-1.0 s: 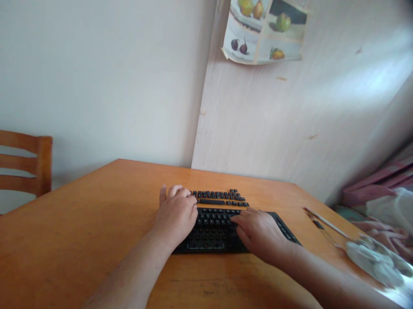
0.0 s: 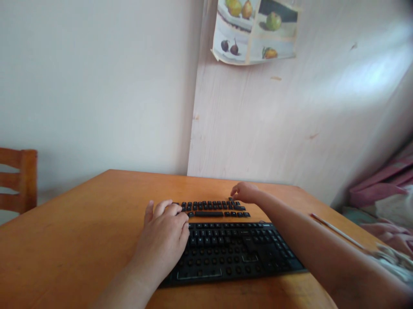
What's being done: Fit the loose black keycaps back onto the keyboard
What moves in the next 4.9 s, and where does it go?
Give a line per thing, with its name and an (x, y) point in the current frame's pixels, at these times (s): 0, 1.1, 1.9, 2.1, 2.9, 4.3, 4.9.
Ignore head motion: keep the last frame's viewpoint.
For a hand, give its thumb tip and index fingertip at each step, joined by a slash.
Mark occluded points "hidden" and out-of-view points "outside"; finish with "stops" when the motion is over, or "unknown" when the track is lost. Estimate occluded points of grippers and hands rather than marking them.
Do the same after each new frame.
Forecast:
small black keycap: (231, 198) (230, 198) (235, 237) stops
right hand: (234, 199)/(232, 197) (232, 199)/(231, 198) (237, 241)/(235, 239) (237, 243)/(234, 242) (245, 254)/(234, 238) (248, 250)/(240, 250) (242, 197)/(240, 196)

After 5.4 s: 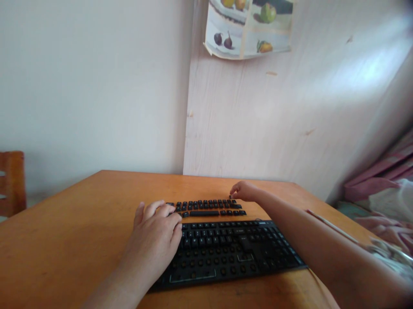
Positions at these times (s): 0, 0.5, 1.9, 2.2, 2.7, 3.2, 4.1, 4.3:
small black keycap: (231, 197) (232, 197) (236, 240) (235, 241) (236, 241) (242, 239) (238, 240) (238, 240)
left hand: (181, 224)/(183, 226) (182, 225)/(183, 227) (182, 221)/(183, 223) (182, 222)/(183, 224) (182, 223)/(184, 224) (171, 212)/(174, 211) (160, 209)/(163, 208) (159, 207)/(163, 208)
right hand: (232, 198)/(232, 195) (233, 197)/(233, 197) (240, 243)/(239, 242) (241, 244)/(244, 249) (242, 253)/(241, 250) (252, 239)/(242, 237) (247, 246)/(238, 245) (244, 245)/(236, 244)

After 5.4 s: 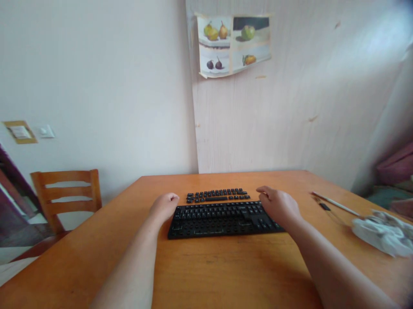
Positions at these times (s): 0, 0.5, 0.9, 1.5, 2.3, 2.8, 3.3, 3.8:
black keyboard: (228, 218) (226, 218) (233, 217) (242, 215) stops
left hand: (178, 198)/(178, 205) (177, 205)/(176, 212) (181, 207)/(181, 211) (179, 200)/(180, 203) (186, 195)/(186, 193) (190, 195)/(190, 195) (190, 195)/(189, 196) (184, 195)/(183, 195)
right hand: (263, 194)/(257, 191) (275, 202)/(273, 200) (279, 201)/(277, 204) (238, 208)/(245, 218) (223, 270)/(228, 280) (219, 268)/(227, 278) (219, 266)/(230, 275) (222, 266)/(230, 274)

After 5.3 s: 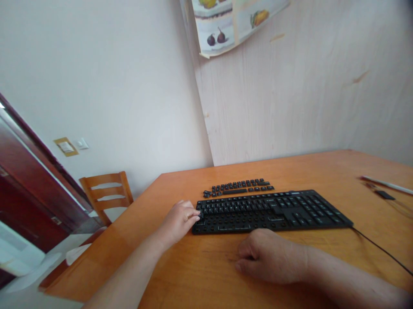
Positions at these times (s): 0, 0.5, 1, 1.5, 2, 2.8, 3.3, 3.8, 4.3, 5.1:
left hand: (200, 217)/(201, 219) (200, 218)/(199, 223) (200, 218)/(196, 226) (198, 221)/(200, 225) (192, 219)/(200, 220) (192, 219)/(200, 218) (171, 187)/(173, 184) (177, 196)/(180, 194) (184, 196)/(186, 194) (185, 196)/(188, 195)
right hand: (244, 265)/(258, 274) (245, 265)/(257, 275) (243, 266)/(256, 276) (244, 264)/(255, 275) (244, 264)/(257, 274) (244, 265)/(257, 275) (245, 265)/(260, 271) (239, 262)/(253, 265) (223, 187)/(224, 188) (217, 188)/(217, 188)

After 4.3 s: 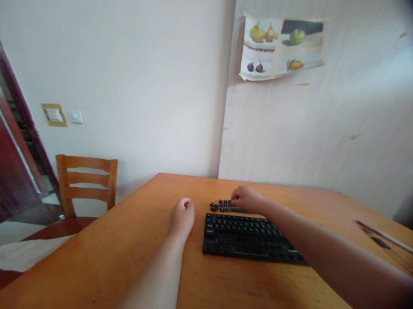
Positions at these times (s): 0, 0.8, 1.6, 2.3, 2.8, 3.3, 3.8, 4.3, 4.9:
small black keycap: (221, 203) (220, 202) (220, 201) (220, 198) (219, 229) (219, 232) stops
right hand: (235, 202)/(234, 203) (224, 202)/(223, 202) (223, 203)/(222, 201) (222, 201)/(223, 202) (222, 234)/(222, 232) (222, 235)/(223, 234) (222, 235)/(225, 236) (221, 234)/(224, 238) (229, 235)/(225, 243)

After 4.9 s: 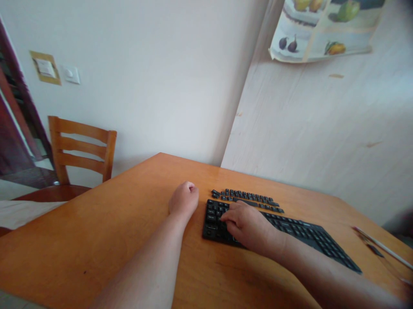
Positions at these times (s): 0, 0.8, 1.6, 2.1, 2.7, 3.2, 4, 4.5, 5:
small black keycap: (227, 191) (227, 191) (227, 191) (227, 191) (227, 192) (227, 198) (226, 220) stops
right hand: (230, 223)/(225, 230) (237, 198)/(231, 202) (230, 190)/(228, 190) (229, 191)/(228, 190) (229, 191)/(229, 191) (229, 201)/(228, 200) (229, 224)/(230, 225) (228, 224)/(231, 228) (229, 224)/(231, 232)

